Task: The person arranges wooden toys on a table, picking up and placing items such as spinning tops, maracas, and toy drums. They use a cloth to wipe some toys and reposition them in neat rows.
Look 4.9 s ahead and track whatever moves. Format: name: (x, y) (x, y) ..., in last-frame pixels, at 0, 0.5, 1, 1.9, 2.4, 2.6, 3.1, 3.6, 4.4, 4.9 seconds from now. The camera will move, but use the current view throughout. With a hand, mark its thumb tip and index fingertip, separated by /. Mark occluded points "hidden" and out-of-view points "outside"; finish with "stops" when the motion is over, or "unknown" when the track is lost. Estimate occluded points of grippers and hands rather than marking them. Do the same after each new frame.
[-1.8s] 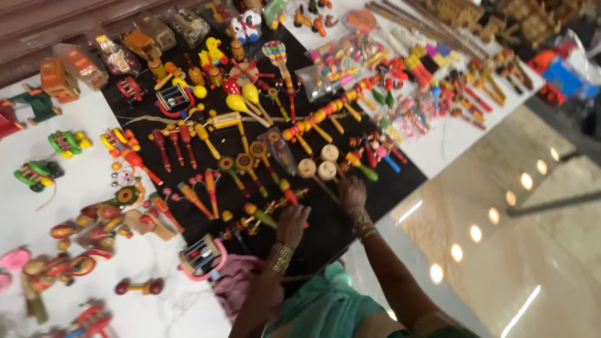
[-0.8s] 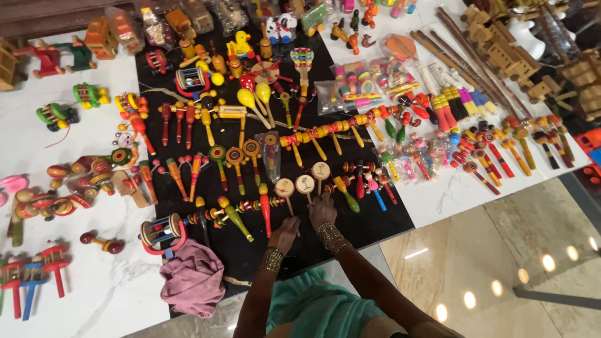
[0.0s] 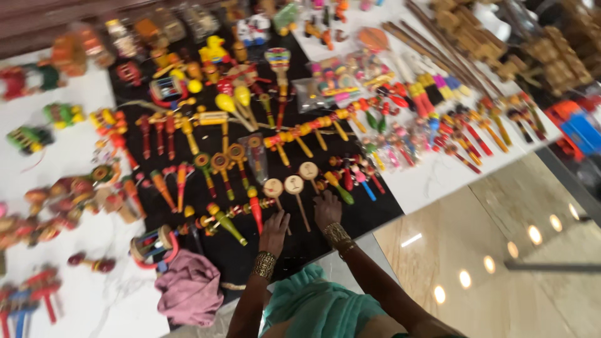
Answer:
pink cloth: (190, 288) (175, 296) outside outside stops
roller drum toy with pink frame: (154, 248) (154, 248) (154, 248) (109, 263) (94, 275) (93, 282) stops
dark-handled bell rattle: (193, 225) (193, 225) (193, 225) (193, 225) (193, 225) (184, 236) (187, 239) (186, 236) (164, 246) (150, 251)
olive green bell rattle: (224, 223) (224, 223) (224, 223) (224, 223) (224, 223) (224, 223) (212, 230) (209, 229) (191, 239) (193, 240)
left hand: (285, 224)/(291, 206) (202, 274)/(165, 259) outside/(3, 330) (81, 277)/(60, 256) (42, 285)/(23, 277) (93, 276)/(69, 271) (169, 246)/(165, 245) (180, 242)/(173, 245) (154, 262)/(149, 261) (141, 269)/(135, 266)
right hand: (313, 202)/(313, 194) (237, 236)/(235, 220) (157, 260)/(160, 243) (91, 278)/(96, 248) (84, 286)/(83, 257) (139, 267)/(135, 246) (194, 248)/(198, 230) (190, 244)/(194, 226) (167, 259)/(172, 241) (169, 261)/(175, 243)

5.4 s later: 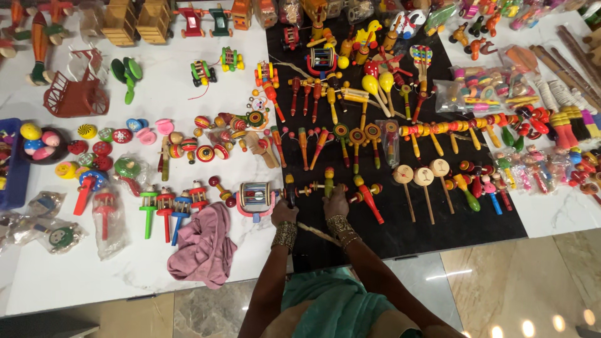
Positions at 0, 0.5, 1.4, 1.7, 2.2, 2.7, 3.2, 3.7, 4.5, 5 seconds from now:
pale wooden pellet drum: (404, 177) (404, 177) (404, 177) (404, 177) (404, 177) (402, 178) (375, 180) (361, 178) stops
pale wooden pellet drum: (424, 178) (424, 178) (424, 178) (424, 178) (426, 181) (420, 182) (394, 183) (381, 180) stops
pale wooden pellet drum: (439, 170) (439, 170) (439, 170) (439, 170) (439, 170) (439, 170) (439, 170) (439, 170) (440, 172) (419, 176)
red bell rattle: (366, 196) (366, 196) (352, 198) (346, 197) stops
left hand: (299, 201)/(290, 197) (295, 201)/(289, 197) (327, 216)/(329, 201) (325, 219)/(328, 207) (392, 212)/(401, 206) (417, 212)/(421, 204) (399, 220)/(399, 203) (387, 220)/(384, 200) (394, 220)/(390, 211) (405, 214)/(405, 207)
right hand: (319, 192)/(334, 178) (315, 194)/(326, 183) (344, 211)/(355, 207) (339, 209)/(350, 206) (426, 194)/(434, 193) (420, 198)/(428, 194) (395, 202)/(404, 195) (381, 198)/(390, 192) (446, 192)/(457, 188) (420, 201)/(429, 197)

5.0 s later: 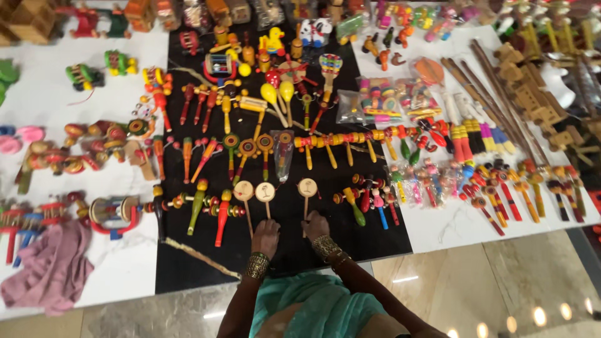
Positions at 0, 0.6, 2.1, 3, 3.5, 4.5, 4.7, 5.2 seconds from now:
pale wooden pellet drum: (307, 190) (285, 191) stops
green and yellow bulb-handled rattle: (354, 207) (354, 207) (316, 190) (315, 192) (314, 196) stops
crimson bulb-handled rattle: (365, 197) (365, 197) (349, 194) (345, 193) (345, 199) (347, 193) (348, 194) (348, 198)
blue-handled doll rattle: (380, 208) (380, 208) (380, 208) (380, 208) (376, 200) (374, 186) stops
red-handled doll rattle: (392, 205) (392, 205) (392, 205) (392, 205) (392, 205) (389, 185) (389, 185) (394, 187)
left hand: (281, 231)/(281, 224) (280, 232)/(277, 221) (327, 198)/(318, 197) (324, 201)/(314, 199) (326, 206)/(310, 196) (349, 211)/(350, 199) (355, 215)/(357, 201) (380, 213)/(385, 206)
right hand: (296, 217)/(306, 212) (284, 217)/(295, 215) (341, 205)/(355, 199) (337, 203)/(349, 198) (365, 207)/(373, 206) (371, 197)/(381, 193) (373, 196)/(381, 194) (392, 197)/(387, 191)

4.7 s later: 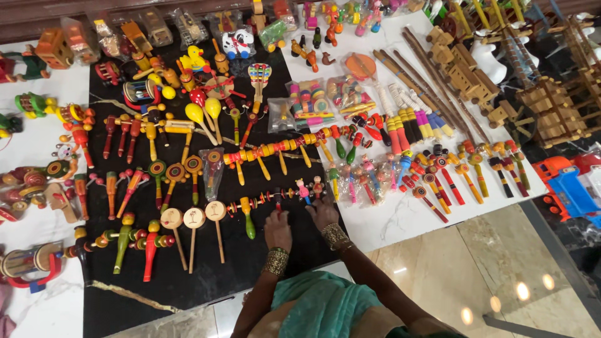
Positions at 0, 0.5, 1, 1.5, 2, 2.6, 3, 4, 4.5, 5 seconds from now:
pink cloth: outside outside outside outside outside (50, 292) (26, 311) (20, 311) outside outside
left hand: (289, 224)/(288, 209) (315, 218)/(320, 210) (312, 217)/(318, 205) (174, 255)/(172, 250) outside (30, 336)/(11, 330) outside outside outside outside
right hand: (303, 202)/(312, 199) (323, 200)/(318, 195) (321, 203)/(316, 196) (272, 215)/(272, 212) (133, 277)/(134, 274) (10, 330)/(12, 322) (6, 330)/outside outside outside outside

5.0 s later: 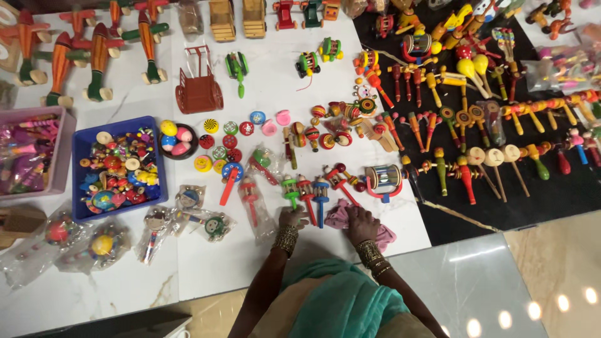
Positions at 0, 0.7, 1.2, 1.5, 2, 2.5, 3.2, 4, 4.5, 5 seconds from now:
roller drum toy with pink frame: (383, 181) (383, 181) (383, 181) (383, 181) (384, 178) (380, 161) (384, 163) stops
dark-handled bell rattle: (410, 175) (410, 175) (410, 175) (410, 175) (410, 175) (410, 175) (410, 175) (421, 165) stops
red cage rattle: (338, 182) (338, 182) (338, 182) (338, 182) (338, 182) (338, 182) (338, 182) (338, 182) (345, 173) (350, 172)
left hand: (306, 197)/(308, 202) (295, 191)/(300, 191) (299, 204)/(294, 209) (300, 207)/(278, 202) (297, 215)/(279, 209) (298, 210)/(279, 201) (296, 212)/(280, 203) (300, 207)/(283, 196) (303, 194)/(294, 194) (307, 197)/(301, 197)
right hand: (344, 225)/(346, 203) (347, 224)/(347, 203) (345, 226)/(347, 203) (341, 226)/(349, 198) (368, 182)/(400, 162) (368, 159)/(395, 141) (417, 171)/(420, 167) (419, 162)/(425, 155) (346, 179)/(350, 177) (331, 195)/(341, 195)

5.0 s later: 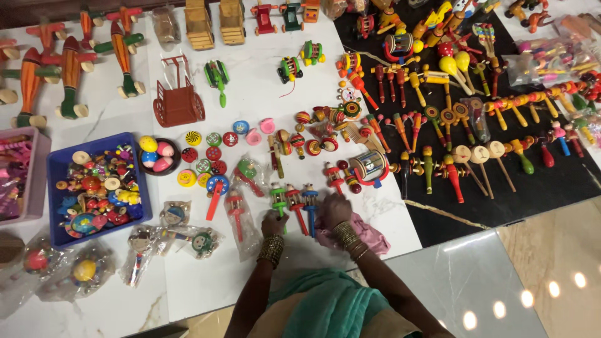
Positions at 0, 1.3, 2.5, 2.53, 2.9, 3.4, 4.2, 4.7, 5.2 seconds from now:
pink cloth: (355, 235) (355, 235) (343, 240) (343, 242) (341, 240) (347, 242) (347, 242) (347, 242) hidden
green cage rattle: (279, 201) (295, 192) stops
red cage rattle: (296, 205) (308, 194) (311, 190) (311, 190) (311, 190) (311, 190) (311, 190) (311, 190) hidden
blue cage rattle: (310, 205) (323, 183) (324, 185) (324, 185) (324, 185) (324, 185) (324, 185) (324, 185) hidden
red rattle in plastic wrap: (238, 217) (238, 217) hidden hidden hidden (236, 214) (231, 203) (237, 168) (241, 90)
green disc rattle in plastic wrap: (247, 173) (247, 173) (247, 173) (247, 173) (247, 173) (247, 173) (262, 169) (268, 153) (275, 90)
left hand: (293, 207)/(287, 207) (321, 201)/(321, 200) (261, 185)/(232, 161) (260, 185)/(233, 162) (239, 167)/(233, 157) (253, 238)/(227, 222) (241, 214)/(238, 221) (244, 178)/(245, 180) (248, 104)/(242, 110)
right hand: (317, 203)/(327, 202) (316, 192)/(323, 183) (334, 240)/(353, 216) (332, 243)/(351, 218) (325, 246)/(345, 214) (283, 225)/(292, 211) (245, 181)/(255, 181) (256, 164)/(264, 167) (265, 96)/(272, 99)

